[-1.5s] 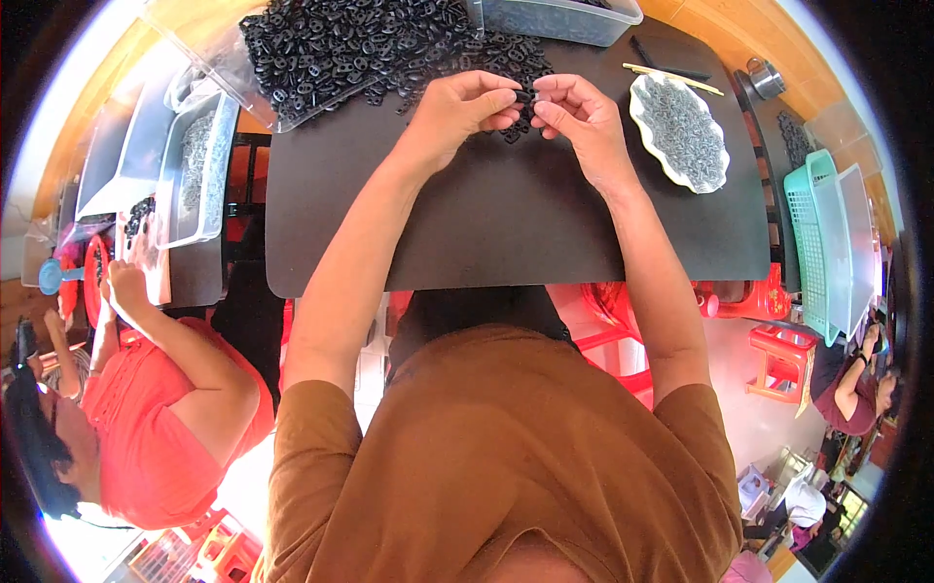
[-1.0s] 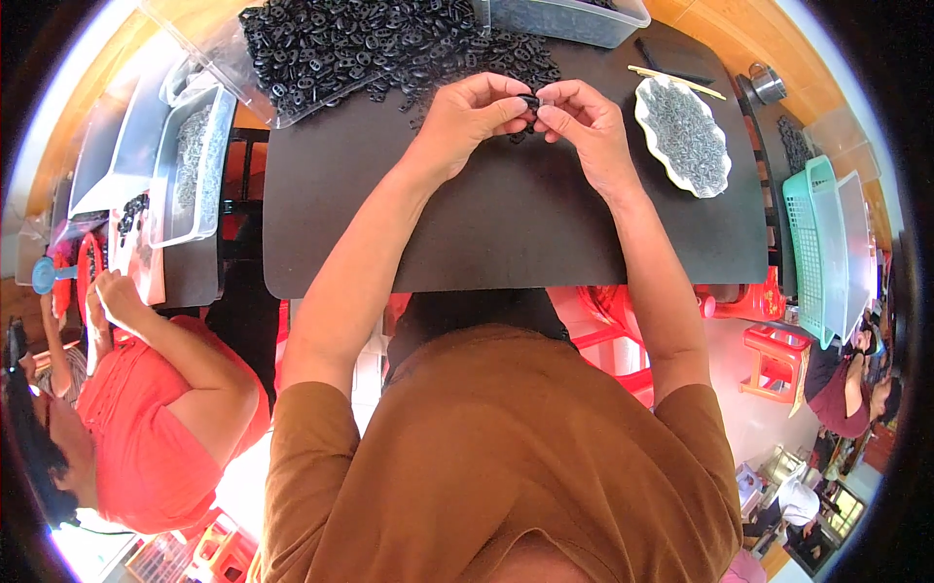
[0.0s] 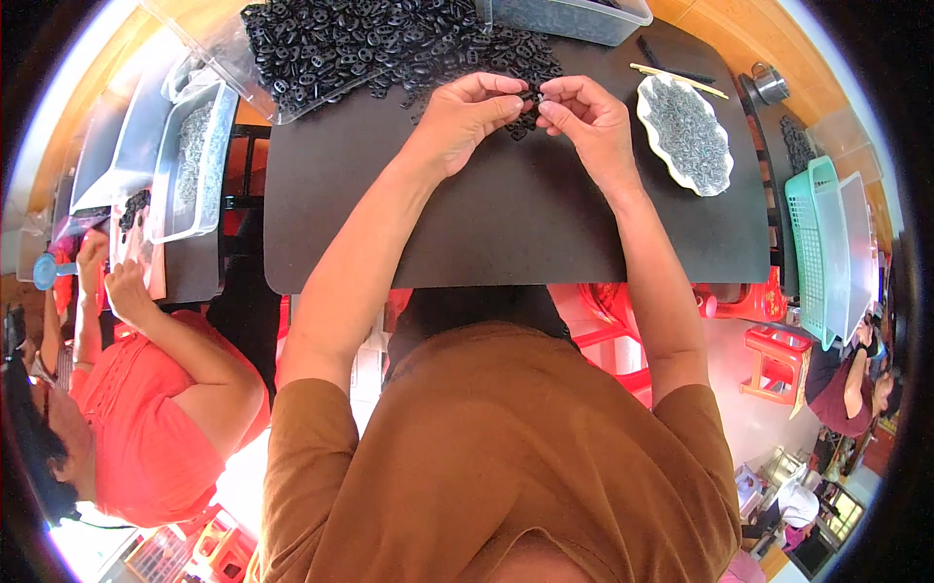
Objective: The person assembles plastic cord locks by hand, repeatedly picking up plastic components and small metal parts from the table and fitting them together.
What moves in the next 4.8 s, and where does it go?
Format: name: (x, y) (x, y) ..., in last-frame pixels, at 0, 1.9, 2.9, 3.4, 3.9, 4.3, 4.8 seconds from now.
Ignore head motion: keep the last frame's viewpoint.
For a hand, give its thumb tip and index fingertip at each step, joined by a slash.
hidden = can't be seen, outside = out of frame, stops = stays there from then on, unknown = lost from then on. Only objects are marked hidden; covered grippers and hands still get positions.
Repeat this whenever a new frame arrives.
black plastic cord lock: (531, 95) (522, 92) (517, 93) (510, 89) (510, 87) (520, 96) (517, 102)
left hand: (514, 98)/(519, 87) (509, 97)/(510, 79) (508, 100)/(510, 80) (499, 93)/(500, 74) (501, 92)/(502, 74) (507, 98)/(507, 79) (509, 107)/(512, 91)
right hand: (543, 106)/(539, 92) (538, 104)/(537, 97) (529, 114)/(534, 108) (538, 108)/(530, 98) (543, 108)/(543, 101) (530, 114)/(533, 109) (524, 120)/(528, 116)

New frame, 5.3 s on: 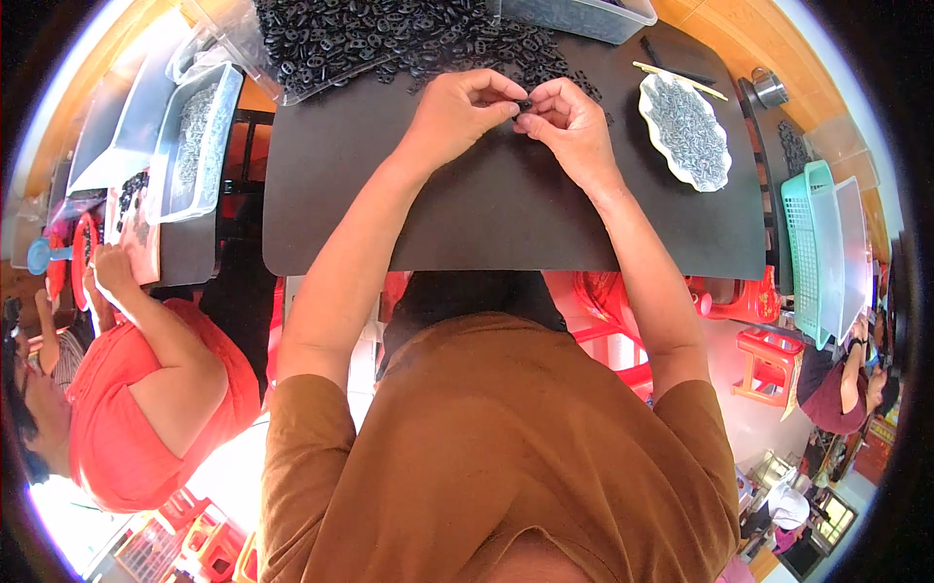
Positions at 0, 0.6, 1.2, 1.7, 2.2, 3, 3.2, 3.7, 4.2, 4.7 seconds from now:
black plastic cord lock: (524, 105) (522, 134) (517, 137) (515, 139) (514, 137) (514, 128) (514, 131) (514, 140) stops
left hand: (512, 109)/(517, 97) (512, 137)/(518, 125) (509, 139)/(514, 129) (503, 143)/(506, 131) (502, 140)/(505, 129) (499, 132)/(501, 121) (499, 135)/(502, 124) (501, 139)/(503, 132) stops
right hand: (522, 115)/(529, 110) (522, 146)/(530, 130) (522, 144)/(525, 135) (521, 148)/(525, 129) (521, 144)/(524, 126) (518, 143)/(529, 127) (515, 147)/(526, 124) (517, 149)/(521, 132) (517, 150)/(522, 138) (518, 149)/(523, 139)

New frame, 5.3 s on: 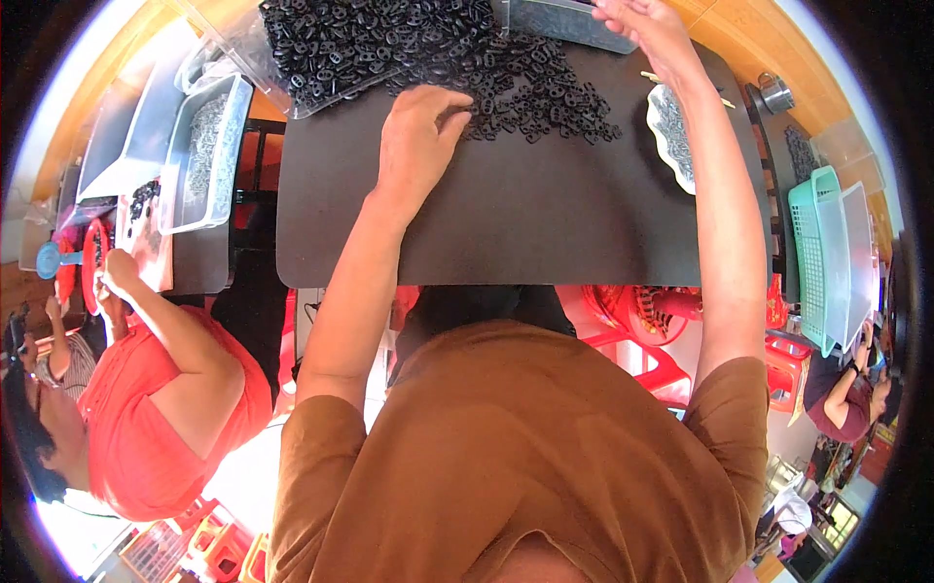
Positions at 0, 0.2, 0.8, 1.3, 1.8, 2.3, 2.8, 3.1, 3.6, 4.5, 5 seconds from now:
small metal spring: hidden hidden hidden (687, 123) (687, 124) (566, 117) (531, 126) (523, 137) hidden hidden hidden
left hand: (473, 116)/(473, 97) (469, 122)/(465, 86) (472, 106)/(479, 91) (484, 130)/(486, 115) (492, 126)/(497, 115) (520, 135)/(530, 128) (526, 135)/(525, 131) (512, 141)/(510, 139) (570, 140)/(567, 134) (640, 172)/(644, 163) (595, 195)/(603, 189)
right hand: (613, 13)/(612, 5) (611, 26)/(611, 11) (683, 136)/(684, 128) (689, 129)/(691, 126) (692, 124)/(691, 121) (576, 112)/(568, 112) (540, 123)/(535, 121) (529, 134)/(526, 132) (680, 129)/(677, 119) (724, 170)/(719, 158) (717, 197)/(716, 188)

